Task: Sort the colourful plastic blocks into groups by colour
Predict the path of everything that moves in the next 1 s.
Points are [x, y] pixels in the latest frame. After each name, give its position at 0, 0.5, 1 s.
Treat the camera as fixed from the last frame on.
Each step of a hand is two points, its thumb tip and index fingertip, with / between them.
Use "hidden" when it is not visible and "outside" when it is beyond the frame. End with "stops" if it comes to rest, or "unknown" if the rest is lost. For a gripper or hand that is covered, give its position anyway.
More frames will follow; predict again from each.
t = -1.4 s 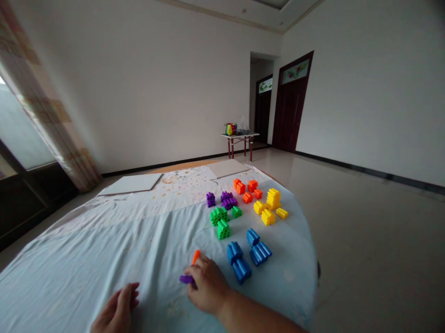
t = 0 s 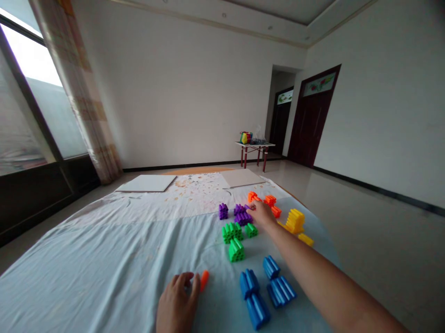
left hand: [198, 276]/[196, 279] [196, 276]/[197, 281] [171, 276]/[182, 274]
right hand: [249, 210]/[248, 209] [243, 211]/[244, 210] [204, 280]/[199, 277]

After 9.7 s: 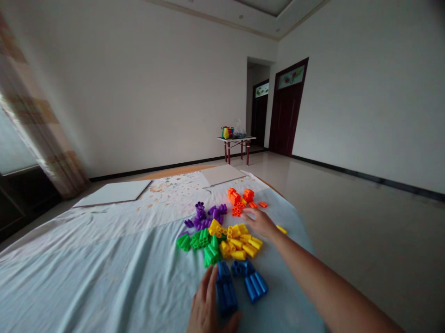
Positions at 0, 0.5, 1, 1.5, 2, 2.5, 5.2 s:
bunch of yellow blocks: [238, 241] [226, 243] [209, 242] [192, 241] [218, 228] [218, 228] hidden
bunch of blue blocks: [226, 289] [225, 283] [183, 290] [199, 258] [112, 284] [90, 328] [90, 328]
bunch of blue blocks: [253, 282] [253, 282] [253, 282] [253, 282] [253, 282] [253, 295] hidden
bunch of green blocks: [202, 245] [202, 245] [162, 262] [165, 264] [145, 250] stops
bunch of purple blocks: [207, 216] [207, 216] [207, 216] [207, 216] [207, 216] [207, 216] [183, 217]
left hand: [224, 309]/[217, 270] [224, 306]/[222, 270] [178, 283]/[168, 270] [234, 277]/[225, 252] [142, 286]/[145, 278] [261, 315]/[257, 283] unknown
right hand: [242, 217]/[241, 213] [229, 240]/[233, 233] unknown

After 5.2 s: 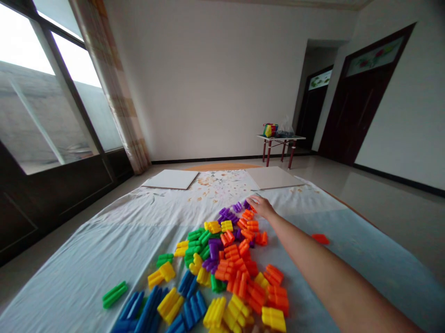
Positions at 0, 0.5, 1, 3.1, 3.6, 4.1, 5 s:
bunch of yellow blocks: hidden hidden [227, 313] hidden outside outside outside
bunch of blue blocks: [156, 310] [156, 310] [156, 310] [156, 310] [156, 310] outside outside
bunch of purple blocks: [231, 216] [212, 246] [164, 271] [164, 271] [164, 271] [142, 293] outside
bunch of orange blocks: [243, 264] [243, 264] [243, 264] [243, 264] [226, 282] [189, 293] [196, 262]
right hand: [246, 202]/[245, 201] [200, 224]/[200, 221] [256, 214]/[255, 210] [146, 246]/[152, 240] [253, 282]/[247, 263] unknown

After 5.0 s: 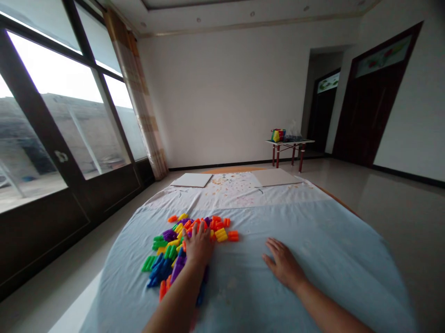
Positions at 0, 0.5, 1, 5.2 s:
bunch of green blocks: [157, 252] [154, 252] [151, 253] [151, 265]
bunch of purple blocks: [177, 250] [180, 276] stops
bunch of orange blocks: [214, 227] [201, 227] [194, 227] [187, 229]
left hand: [211, 238]/[211, 230] [164, 246]/[161, 245] [169, 259]/[169, 254] [260, 274]/[263, 293]
right hand: [264, 256]/[264, 244] [261, 253]/[259, 242] [202, 222]/[205, 223] unknown

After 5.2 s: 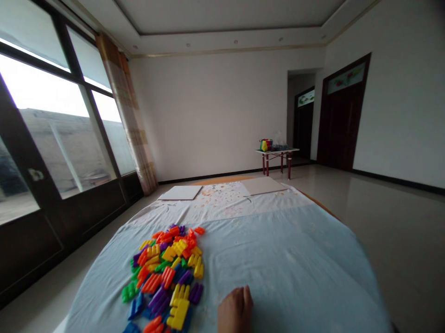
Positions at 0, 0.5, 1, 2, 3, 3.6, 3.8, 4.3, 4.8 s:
left hand: [247, 286]/[251, 307] [248, 287]/[253, 307] [207, 290]/[213, 291] outside/[254, 322] [142, 278]/[147, 272] [118, 296]/[118, 293] [118, 298]/[118, 293] [117, 305]/[121, 294] [121, 301]/[120, 294]

